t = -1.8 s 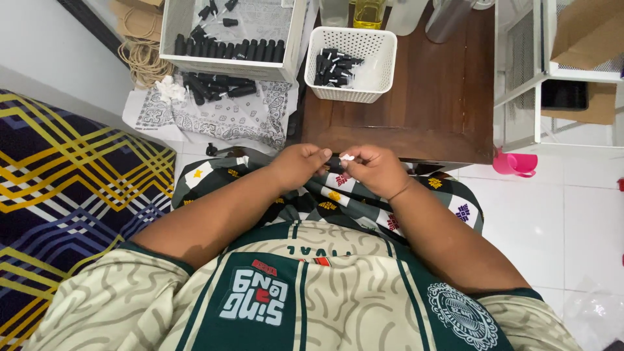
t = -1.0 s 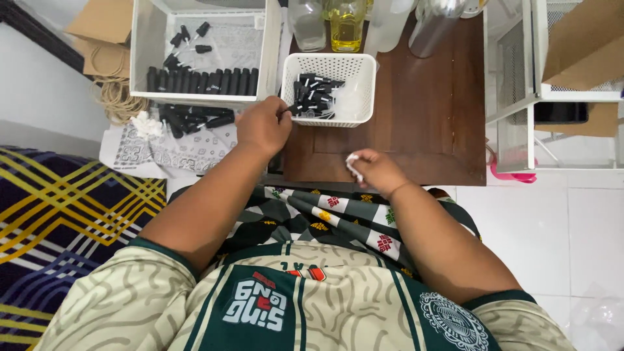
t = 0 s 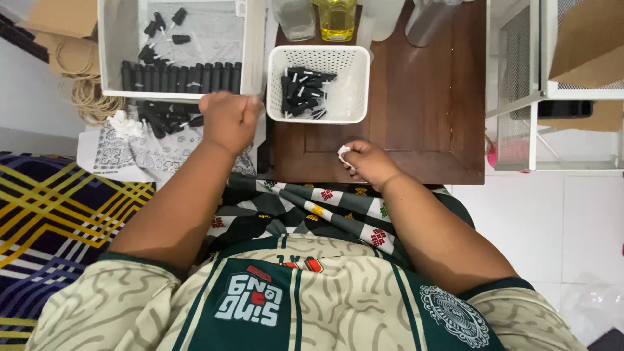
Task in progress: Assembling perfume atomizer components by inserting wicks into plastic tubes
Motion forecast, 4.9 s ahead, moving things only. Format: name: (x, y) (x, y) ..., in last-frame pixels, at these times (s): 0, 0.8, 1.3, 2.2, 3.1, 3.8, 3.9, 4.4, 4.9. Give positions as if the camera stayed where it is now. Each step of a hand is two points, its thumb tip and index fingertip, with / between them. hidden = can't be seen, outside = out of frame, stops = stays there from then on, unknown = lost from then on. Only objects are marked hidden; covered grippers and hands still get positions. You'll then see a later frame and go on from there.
crumpled white tissue: (344, 154) (353, 137) (355, 142) (226, 235) (249, 244) (259, 227) (239, 253) (230, 268) (234, 265)
small black perfume bottle: (196, 122) (196, 122) (207, 123) (186, 210) (241, 240) (241, 240) (243, 230) (242, 232) (235, 229)
left hand: (256, 103)/(252, 119) (201, 151)/(199, 139) (210, 135)/(205, 115) (188, 195)/(201, 177) (236, 219)/(251, 206) (238, 231)/(250, 202) (232, 218)/(244, 195) (232, 219)/(245, 200) (235, 227)/(239, 196)
right hand: (343, 155)/(341, 152) (347, 143)/(351, 140) (353, 145)/(354, 141) (236, 238)/(225, 229) (252, 244)/(251, 240) (266, 235)/(258, 220) (245, 256)/(234, 247) (236, 271)/(227, 261) (237, 270)/(233, 255)

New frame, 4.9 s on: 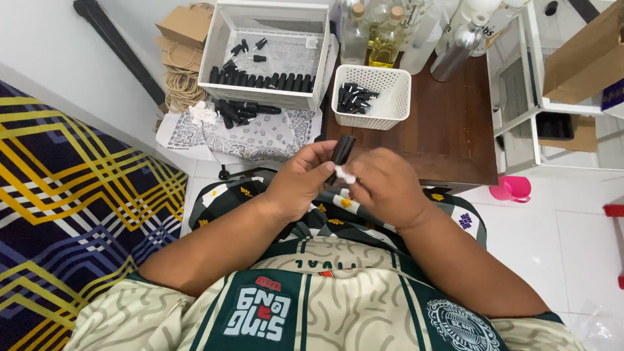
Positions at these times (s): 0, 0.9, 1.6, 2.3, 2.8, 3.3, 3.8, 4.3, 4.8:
crumpled white tissue: (345, 175) (358, 160) (351, 169) (363, 154) (360, 157) (349, 169) (349, 169) (365, 152) (339, 180)
left hand: (333, 163)/(334, 143) (339, 175)/(339, 151) (329, 166)/(337, 151) (337, 167)/(340, 153) (340, 169)/(341, 153) (331, 168)/(338, 148) (342, 175)/(340, 154) (344, 177)/(342, 155) (331, 171)/(335, 158)
right hand: (348, 179)/(346, 168) (359, 163)/(355, 154) (351, 173)/(354, 167) (363, 156)/(367, 159) (359, 157)/(362, 157) (346, 174)/(351, 169) (348, 171)/(348, 165) (366, 157)/(368, 151) (343, 182)/(345, 180)

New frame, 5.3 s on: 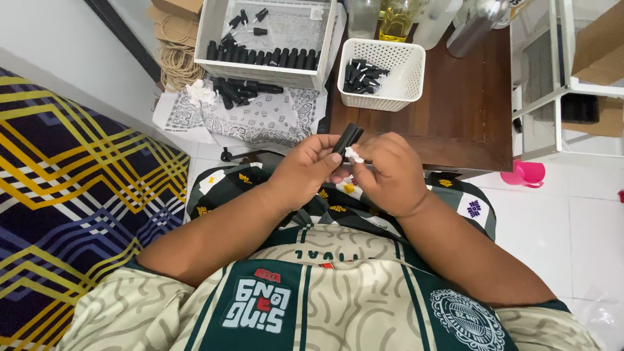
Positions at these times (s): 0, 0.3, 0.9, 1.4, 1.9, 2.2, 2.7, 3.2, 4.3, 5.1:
crumpled white tissue: (354, 155) (369, 138) (349, 151) (418, 123) (410, 119) stops
small black perfume bottle: (346, 143) (347, 147) (330, 143) (266, 79) (243, 50) (255, 44) (268, 55) (272, 51) (271, 54) (267, 59)
left hand: (338, 155)/(343, 143) (340, 155)/(345, 143) (326, 147)/(334, 139) (269, 84)/(256, 77) (246, 54)/(237, 51) (252, 46)/(247, 53) (265, 56)/(258, 62) (269, 54)/(260, 64) (268, 61)/(262, 61) (264, 110)/(263, 99)
right hand: (353, 159)/(353, 153) (367, 143)/(369, 139) (350, 154)/(350, 150) (417, 124)/(422, 124) (408, 119)/(413, 127) stops

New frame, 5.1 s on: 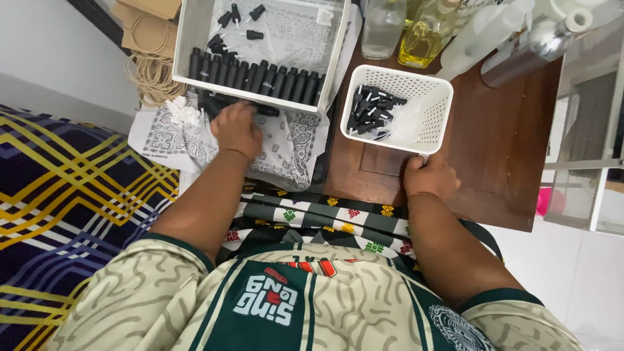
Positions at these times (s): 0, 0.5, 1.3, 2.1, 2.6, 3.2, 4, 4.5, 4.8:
crumpled white tissue: (424, 158) (421, 157) (422, 168) (333, 333) (352, 317) (377, 308) (370, 312) (363, 323) (357, 321)
small black perfume bottle: hidden (248, 107) (281, 146) (339, 282) (346, 272) (350, 279) (352, 286) (353, 278) (350, 272)
left hand: (256, 129)/(255, 114) (263, 132)/(263, 116) (272, 146)/(287, 125) (328, 282)/(338, 246) (348, 291)/(357, 250) (338, 275)/(344, 257) (343, 309)/(350, 260) (342, 297)/(354, 255) (345, 301)/(354, 254)
right hand: (421, 159)/(426, 169) (417, 159)/(424, 163) (417, 175)/(424, 167) (335, 332)/(332, 329) (349, 319)/(351, 313) (369, 315)/(373, 304) (369, 315)/(371, 309) (363, 327)/(362, 316) (361, 326)/(359, 320)

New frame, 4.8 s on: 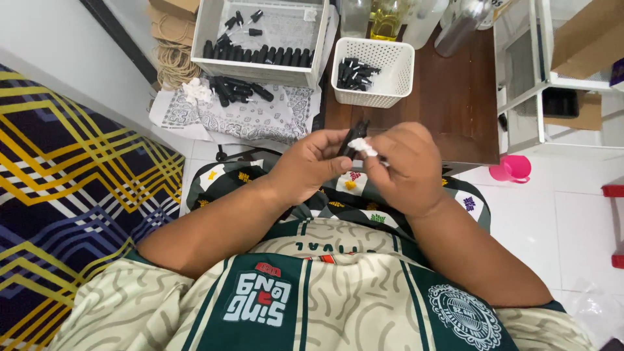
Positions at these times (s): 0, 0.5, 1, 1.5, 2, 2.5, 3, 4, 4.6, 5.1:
crumpled white tissue: (363, 146) (360, 144) (353, 141) (362, 133) (341, 154) (362, 131) (344, 140) (396, 130) (395, 124) (395, 122)
small black perfume bottle: (353, 141) (350, 145) (351, 132) (348, 132) (340, 134) (345, 140) (334, 132) (248, 46) (256, 50) (249, 48)
left hand: (352, 160)/(354, 132) (347, 160)/(342, 131) (346, 153)/(348, 128) (347, 151)/(347, 122) (331, 149)/(341, 120) (345, 154)/(348, 128) (329, 134)/(329, 123) (253, 63)/(246, 52) (255, 62)/(250, 53) (254, 49)/(248, 44)
right hand: (366, 151)/(364, 144) (361, 149)/(363, 141) (358, 143)/(356, 134) (360, 139)/(359, 129) (347, 156)/(340, 149) (363, 136)/(362, 126) (347, 142)/(344, 137) (398, 127)/(397, 132) (400, 120)/(400, 122) (398, 119)/(401, 122)

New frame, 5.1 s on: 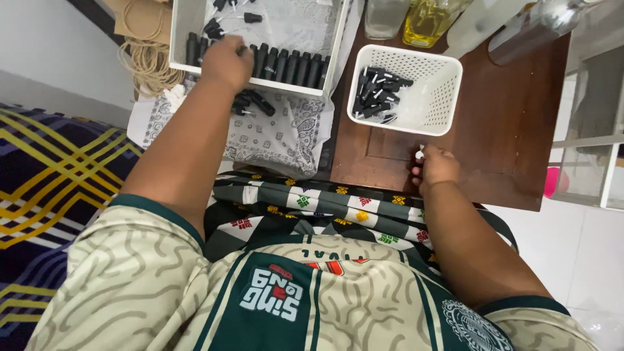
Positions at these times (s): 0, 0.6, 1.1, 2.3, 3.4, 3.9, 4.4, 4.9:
crumpled white tissue: (420, 153) (421, 154) (422, 155) (374, 258) (509, 224) (374, 264) (491, 216) (387, 284)
small black perfume bottle: (241, 52) (239, 66) stops
black spray pump with long clear tube: hidden hidden (249, 109) (355, 261) (360, 269) (358, 266) (366, 279) (361, 255)
left hand: (248, 50)/(241, 39) (243, 122)/(248, 112) (251, 110)/(251, 110) (370, 256)/(365, 256) (357, 266)/(358, 272) (362, 264)/(359, 269) (361, 285)/(367, 286) (353, 263)/(363, 242)
right hand: (425, 150)/(428, 153) (425, 151)/(428, 153) (421, 154)/(425, 154) (365, 271)/(367, 256) (514, 232)/(508, 231) (370, 268)/(372, 262) (499, 218)/(499, 225) (380, 264)/(376, 252)

